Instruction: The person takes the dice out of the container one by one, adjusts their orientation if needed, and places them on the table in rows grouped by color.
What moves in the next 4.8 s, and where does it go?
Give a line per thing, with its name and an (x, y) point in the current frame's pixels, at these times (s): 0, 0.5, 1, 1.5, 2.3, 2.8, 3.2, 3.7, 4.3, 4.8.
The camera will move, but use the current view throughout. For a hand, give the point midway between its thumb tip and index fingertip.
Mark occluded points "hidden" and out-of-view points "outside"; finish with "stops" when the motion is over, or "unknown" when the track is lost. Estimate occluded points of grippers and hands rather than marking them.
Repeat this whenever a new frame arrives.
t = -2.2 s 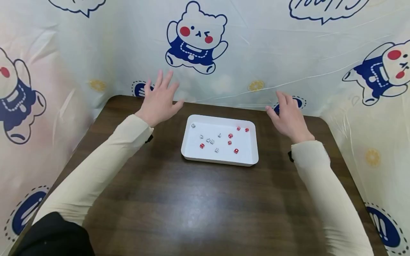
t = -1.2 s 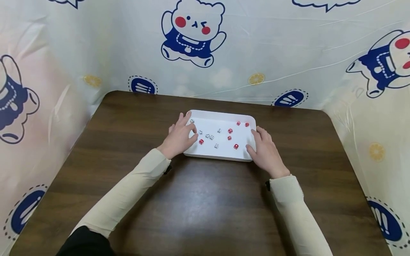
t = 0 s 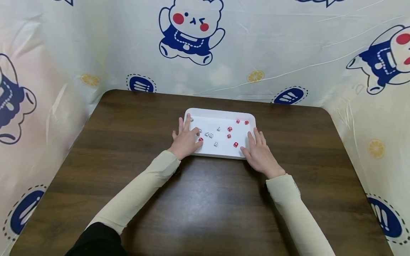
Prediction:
red die: (201, 139) (201, 139) (200, 139) (200, 138) (197, 138) (193, 136) (191, 137) (188, 145) (188, 154) (188, 162)
left hand: (194, 139) (194, 139) (194, 137) (194, 137) (191, 140) (188, 139) (185, 141) (181, 148) (181, 157) (181, 165)

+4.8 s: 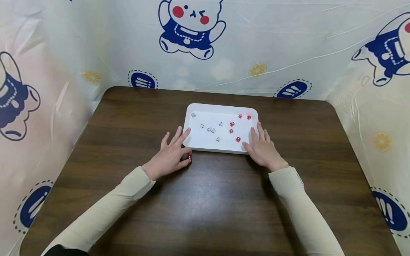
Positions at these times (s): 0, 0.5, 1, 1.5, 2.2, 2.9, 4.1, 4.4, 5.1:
left hand: (183, 160) (183, 163) (182, 162) (181, 161) (188, 160) (220, 144) (234, 138) stops

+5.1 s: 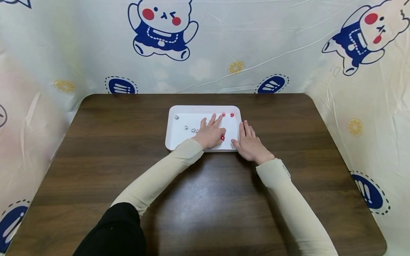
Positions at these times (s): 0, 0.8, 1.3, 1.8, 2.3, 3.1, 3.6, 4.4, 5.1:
red die: (222, 138) (222, 137) (216, 134) (209, 131) (202, 134) (195, 141) (192, 146) (190, 154) (190, 158)
left hand: (216, 138) (215, 137) (211, 134) (203, 132) (196, 136) (188, 144) (185, 150) (182, 157) (182, 161)

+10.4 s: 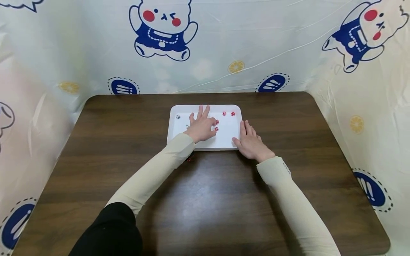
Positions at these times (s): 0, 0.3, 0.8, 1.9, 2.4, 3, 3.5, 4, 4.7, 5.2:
red die: (217, 129) (217, 129) (218, 130) (217, 132) (214, 133) (211, 136) (209, 140) (207, 146) (204, 154) (202, 157)
left hand: (210, 129) (209, 129) (211, 130) (210, 132) (207, 136) (203, 139) (201, 143) (199, 149) (196, 157) (194, 160)

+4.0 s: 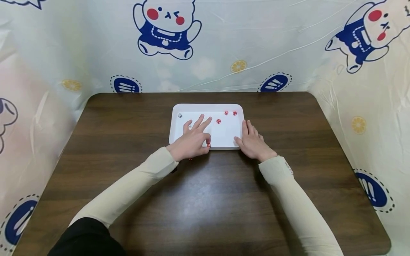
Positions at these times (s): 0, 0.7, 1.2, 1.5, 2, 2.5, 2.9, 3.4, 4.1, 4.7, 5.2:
red die: (209, 145) (206, 153) (204, 156) stops
left hand: (201, 148) (198, 156) (196, 159) (196, 160) (196, 160) (196, 161) (205, 155) (213, 130) (213, 121) (213, 121) (215, 124)

